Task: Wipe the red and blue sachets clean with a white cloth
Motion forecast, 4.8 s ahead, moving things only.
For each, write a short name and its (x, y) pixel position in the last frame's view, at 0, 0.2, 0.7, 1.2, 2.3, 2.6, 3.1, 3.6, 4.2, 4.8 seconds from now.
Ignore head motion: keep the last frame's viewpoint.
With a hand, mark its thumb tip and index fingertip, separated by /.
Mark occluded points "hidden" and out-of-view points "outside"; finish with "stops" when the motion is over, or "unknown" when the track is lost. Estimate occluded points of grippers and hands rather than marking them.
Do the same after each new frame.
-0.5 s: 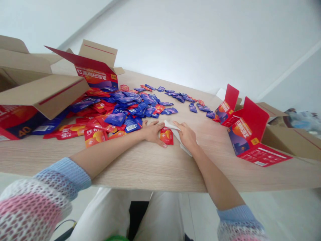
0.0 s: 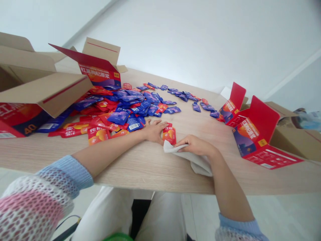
white cloth: (191, 157) (196, 145) (182, 146) (179, 167) (182, 165) (185, 146) (178, 153) (184, 158) (180, 153) (184, 156)
left hand: (167, 146)/(171, 124) (164, 150)/(171, 126) (165, 147)/(170, 126) (162, 147)/(171, 126) (156, 148)/(171, 131) (157, 148)/(170, 129) (157, 150)/(171, 129) (156, 149)/(171, 131) stops
right hand: (180, 152)/(174, 150) (189, 131)/(185, 127) (180, 136)/(172, 133) (169, 164)/(161, 162) (172, 142)/(168, 140) (185, 129)/(183, 126) (170, 141)/(163, 138) (183, 145)/(171, 148) (176, 141)/(163, 140) (179, 145)/(166, 146)

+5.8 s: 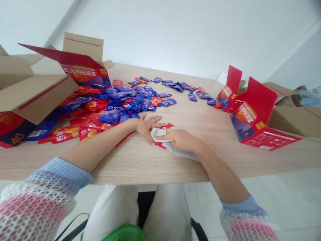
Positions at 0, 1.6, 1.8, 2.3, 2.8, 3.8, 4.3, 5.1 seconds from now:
white cloth: (175, 149) hidden (185, 133) (182, 140) (174, 142) (174, 145) (180, 131) (173, 128)

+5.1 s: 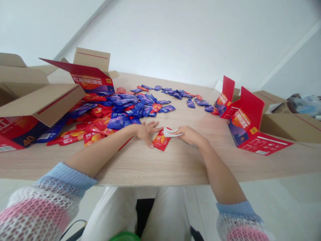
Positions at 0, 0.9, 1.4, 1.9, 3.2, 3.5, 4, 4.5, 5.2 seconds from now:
white cloth: (173, 133) (181, 126) (166, 131) (166, 131) (174, 129) (168, 129) (176, 127) (170, 129) (175, 133)
red sachet: (162, 140) (161, 127) (162, 126) (158, 132) (161, 132) (159, 132) (154, 130) (159, 134) (164, 135)
left hand: (151, 148)/(162, 129) (149, 126)/(149, 116) (161, 137)/(163, 135) (161, 150)/(166, 146) (173, 147)/(162, 146) (173, 148)/(163, 141) (177, 162)/(157, 148) (178, 155)/(165, 136) (171, 146)/(163, 144)
right hand: (177, 138)/(170, 134) (180, 119)/(178, 115) (164, 134)/(159, 130) (166, 135)/(161, 131) (169, 127)/(166, 122) (164, 130)/(159, 126) (172, 127)/(166, 123) (160, 134)/(155, 130) (170, 128)/(164, 123)

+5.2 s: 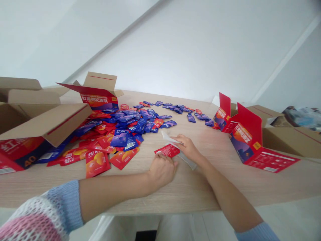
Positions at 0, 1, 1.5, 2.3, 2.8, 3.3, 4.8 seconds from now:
white cloth: (178, 149) (174, 143) (171, 144) (166, 146) (185, 141) (174, 144) (168, 143)
red sachet: (168, 151) (162, 153) (160, 146) (162, 154) (168, 149) (165, 147) (164, 148)
left hand: (175, 164)/(166, 161) (170, 167)/(167, 164) (169, 165)/(165, 164) (165, 167)/(164, 168) (166, 162)/(163, 164) (165, 162)/(163, 162) (168, 161)/(167, 161)

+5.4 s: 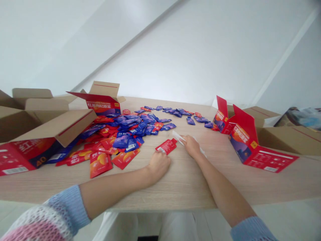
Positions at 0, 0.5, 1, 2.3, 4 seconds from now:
white cloth: (182, 139) (172, 142) (191, 142) (182, 138) (192, 140)
red sachet: (167, 147) (166, 147) (165, 147) (167, 148) (148, 139)
left hand: (165, 161)/(164, 165) (165, 159)/(165, 160) (164, 162)/(164, 165) (166, 161)/(163, 165) (145, 138)/(142, 141)
right hand: (181, 139)/(180, 136) (163, 152)/(156, 147) (179, 141)/(178, 136) (180, 140)/(178, 134) (180, 147)/(176, 139)

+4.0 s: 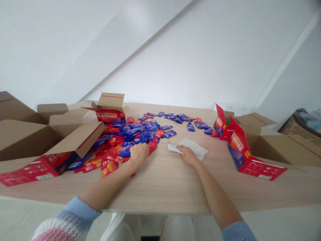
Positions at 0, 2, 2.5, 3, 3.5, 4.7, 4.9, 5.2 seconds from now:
white cloth: (191, 148) (205, 144) (176, 160) (189, 153) (183, 151) (176, 151) (189, 148) (186, 144)
blue sachet: (191, 128) (183, 155) (180, 155) (169, 163) (167, 161) (165, 167) (167, 161) (168, 160)
left hand: (147, 148)/(145, 150) (178, 164)/(177, 161) (167, 176)/(167, 178) (161, 175)/(165, 171) (160, 174)/(165, 169) stops
right hand: (180, 154)/(176, 147) (221, 135)/(226, 131) (167, 169)/(164, 160) (175, 156)/(172, 150) (175, 154)/(171, 148) (165, 164)/(160, 155) (175, 155)/(172, 149) (187, 145)/(182, 145)

